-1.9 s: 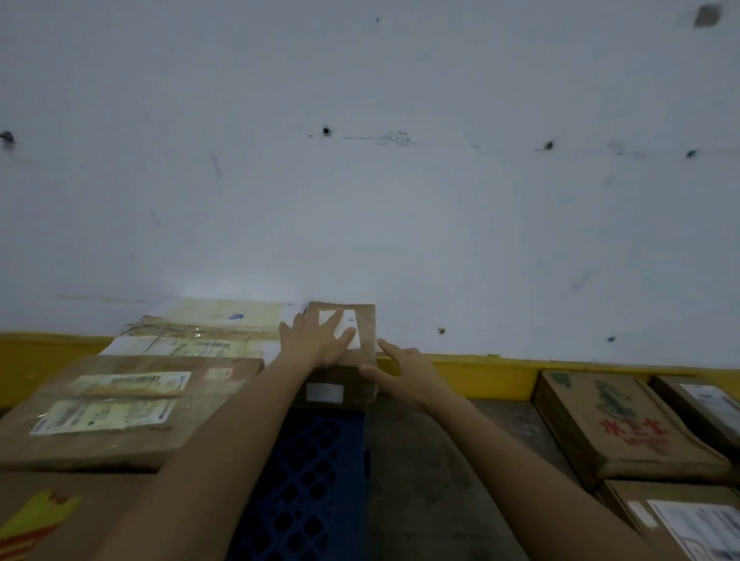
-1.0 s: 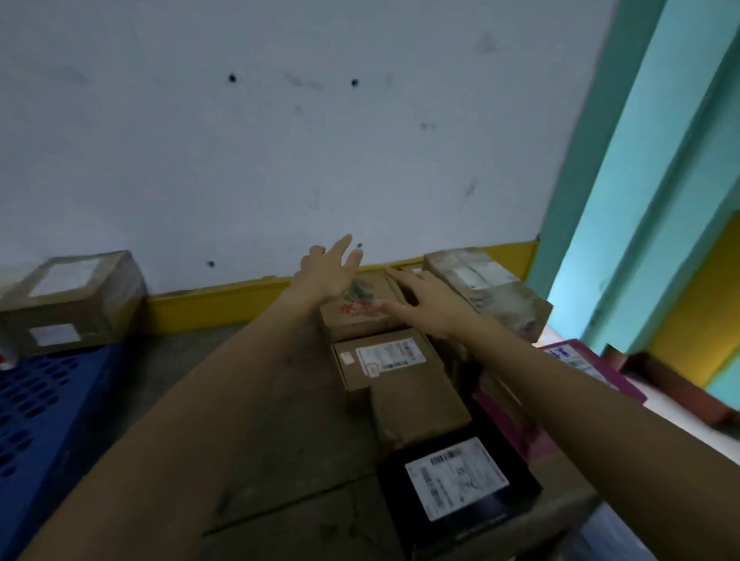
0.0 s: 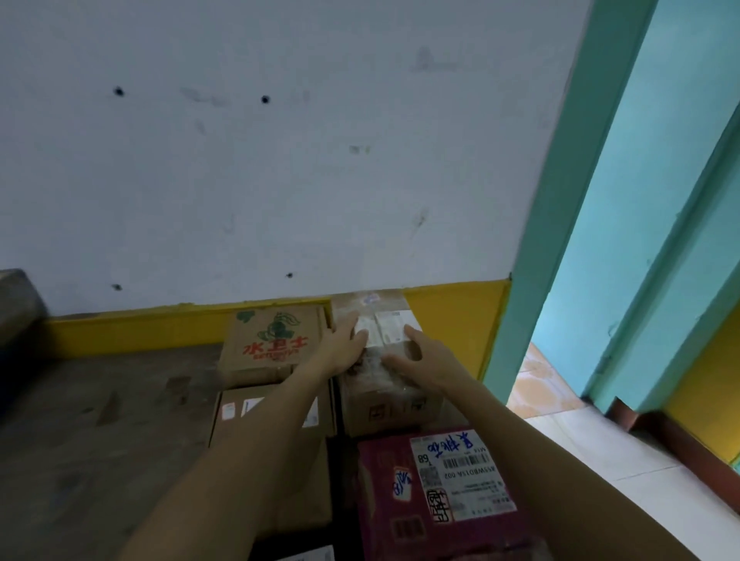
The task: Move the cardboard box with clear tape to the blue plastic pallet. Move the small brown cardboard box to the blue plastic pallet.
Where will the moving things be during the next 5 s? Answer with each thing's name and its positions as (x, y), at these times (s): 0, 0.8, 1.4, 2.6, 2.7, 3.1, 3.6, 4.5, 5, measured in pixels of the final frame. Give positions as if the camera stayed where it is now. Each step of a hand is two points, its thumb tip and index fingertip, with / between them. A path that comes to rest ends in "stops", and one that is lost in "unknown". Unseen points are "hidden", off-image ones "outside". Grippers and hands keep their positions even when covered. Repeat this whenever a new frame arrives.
cardboard box with clear tape: (379, 356) (225, 367) (10, 445) outside outside outside outside outside outside
left hand: (366, 330)/(357, 312) (206, 329)/(210, 300) outside/(13, 357) outside outside outside outside outside (148, 409)/(174, 363)
right hand: (380, 354)/(406, 323) (194, 375)/(264, 317) outside/(79, 374) outside outside outside outside outside (181, 506)/(215, 436)

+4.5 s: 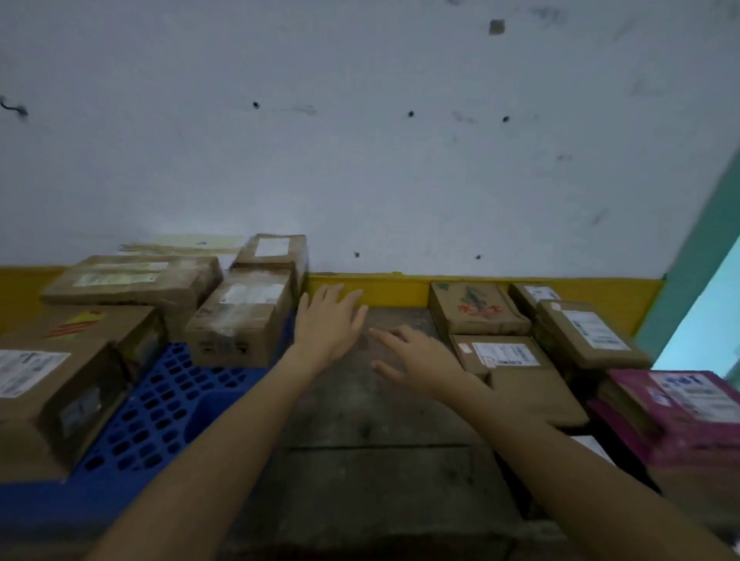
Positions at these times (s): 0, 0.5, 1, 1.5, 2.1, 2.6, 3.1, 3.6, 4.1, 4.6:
small brown cardboard box: (587, 335) (587, 335) (587, 335) (559, 334) (516, 303) (371, 311) (289, 276) (248, 293) (257, 289) (249, 290)
left hand: (363, 303)/(359, 284) (563, 302)/(554, 283) (594, 319)/(578, 309) (598, 335)/(575, 320) (554, 316)/(529, 298) (393, 332)/(368, 311) (286, 286)/(270, 273) (232, 299)/(226, 287) (243, 283)/(245, 276) (239, 284)/(242, 275)
right hand: (370, 355)/(368, 320) (585, 358)/(586, 327) (645, 329)/(649, 312) (613, 344)/(608, 330) (566, 321)/(565, 301) (407, 338)/(408, 311) (301, 296)/(311, 273) (240, 304)/(262, 287) (246, 296)/(267, 283) (241, 298)/(266, 281)

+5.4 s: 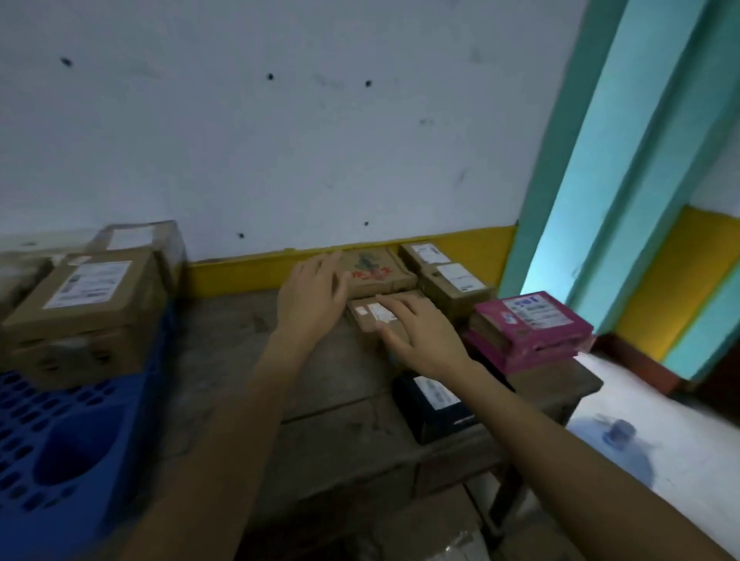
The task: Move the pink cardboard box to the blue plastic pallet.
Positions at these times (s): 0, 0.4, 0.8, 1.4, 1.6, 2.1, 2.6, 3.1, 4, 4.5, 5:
pink cardboard box: (530, 327) (530, 327) (530, 327) (525, 326) (527, 323) (488, 302) (313, 366) (119, 395) (61, 429) (63, 410) (59, 410)
left hand: (344, 271)/(335, 248) (500, 278)/(486, 259) (521, 292)/(506, 272) (513, 318)/(488, 306) (512, 319)/(487, 305) (471, 308)/(443, 291) (281, 375)/(235, 351) (47, 407)/outside (2, 431)/(5, 394) outside/(5, 383) (0, 409)/(5, 386)
right hand: (377, 320)/(377, 293) (508, 314)/(506, 294) (552, 305)/(552, 291) (546, 314)/(545, 298) (548, 310)/(546, 292) (515, 294)/(513, 269) (351, 355)/(355, 312) (146, 381)/(175, 331) (48, 426)/(106, 370) (41, 409)/(102, 359) (56, 421)/(108, 368)

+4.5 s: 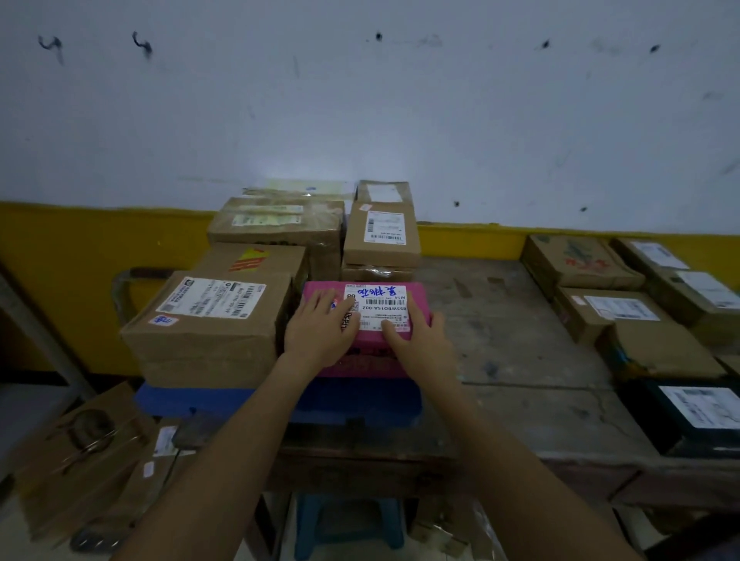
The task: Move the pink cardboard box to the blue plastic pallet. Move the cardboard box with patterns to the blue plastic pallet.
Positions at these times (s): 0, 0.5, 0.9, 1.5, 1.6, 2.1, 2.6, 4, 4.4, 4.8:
cardboard box with red and green print: (580, 261) (580, 261) (580, 261) (580, 261) (580, 261) (578, 259) (557, 272) (542, 208) (481, 184) (360, 154)
left hand: (354, 313)/(350, 292) (359, 310)/(349, 294) (499, 288)/(490, 264) (589, 263)/(574, 240) (586, 259)/(572, 237) (575, 239)/(561, 224) (569, 261)/(547, 251) (543, 198)/(524, 178) (457, 168)/(454, 152) (306, 132)/(310, 117)
right hand: (384, 318)/(413, 291) (399, 330)/(415, 299) (514, 350)/(517, 309) (626, 302)/(625, 273) (632, 294)/(630, 268) (615, 259)/(620, 245) (595, 263)/(607, 257) (599, 216)/(614, 204) (541, 183)/(549, 169) (386, 154)/(407, 140)

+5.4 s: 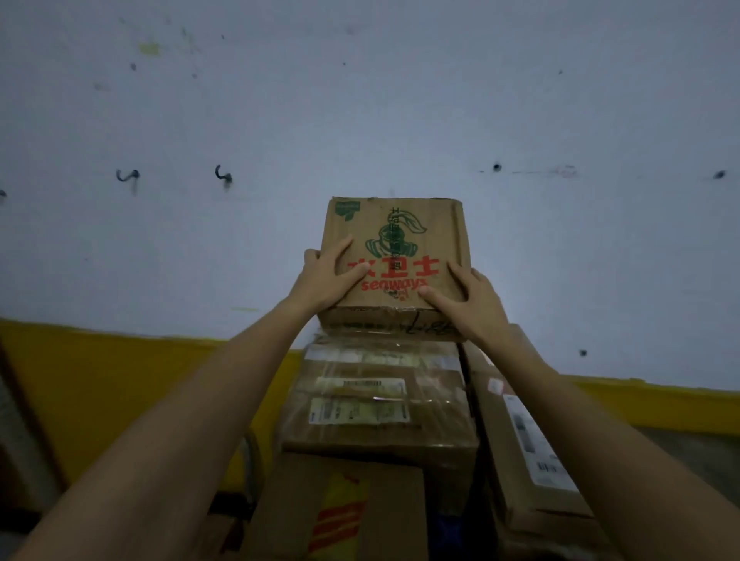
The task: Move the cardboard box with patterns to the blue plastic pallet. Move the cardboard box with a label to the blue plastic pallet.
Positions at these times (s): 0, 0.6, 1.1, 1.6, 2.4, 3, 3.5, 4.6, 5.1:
cardboard box with red and green print: (394, 263) (386, 290) (381, 303) (378, 308) (378, 319) (380, 319) (380, 310) stops
left hand: (368, 260)/(347, 232) (363, 287)/(343, 260) (362, 294)/(341, 271) (360, 296)/(342, 274) (362, 303)/(343, 289) (363, 304)/(344, 286) (476, 300)/(450, 266) outside outside
right hand: (420, 284)/(451, 258) (405, 314)/(434, 286) (400, 318)/(446, 292) (396, 319)/(441, 294) (400, 319)/(431, 305) (410, 314)/(443, 308) (528, 371)/(538, 339) outside outside

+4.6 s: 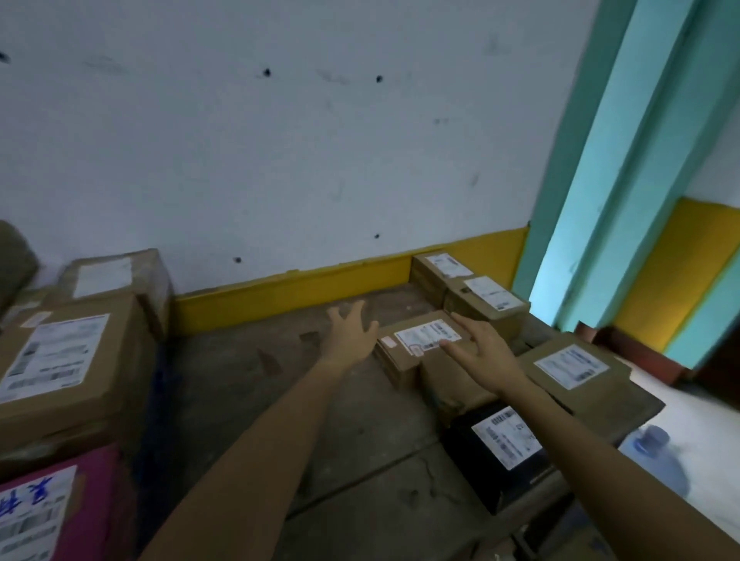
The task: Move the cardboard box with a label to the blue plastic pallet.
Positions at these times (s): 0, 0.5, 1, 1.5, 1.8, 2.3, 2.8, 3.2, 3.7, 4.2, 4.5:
flat cardboard box with a label: (421, 339) (422, 337) (419, 338) (400, 309) (363, 298) (187, 330) outside outside outside outside outside
left hand: (376, 319)/(359, 300) (402, 330)/(375, 319) (402, 340)/(377, 329) (383, 309)/(352, 296) (342, 298)/(305, 284) (146, 330)/(86, 297) outside outside outside outside outside
right hand: (439, 338)/(450, 310) (429, 333)/(440, 313) (428, 338)/(440, 314) (413, 314)/(423, 287) (382, 304)/(390, 275) (226, 332)/(259, 274) outside/(24, 300) outside outside outside outside

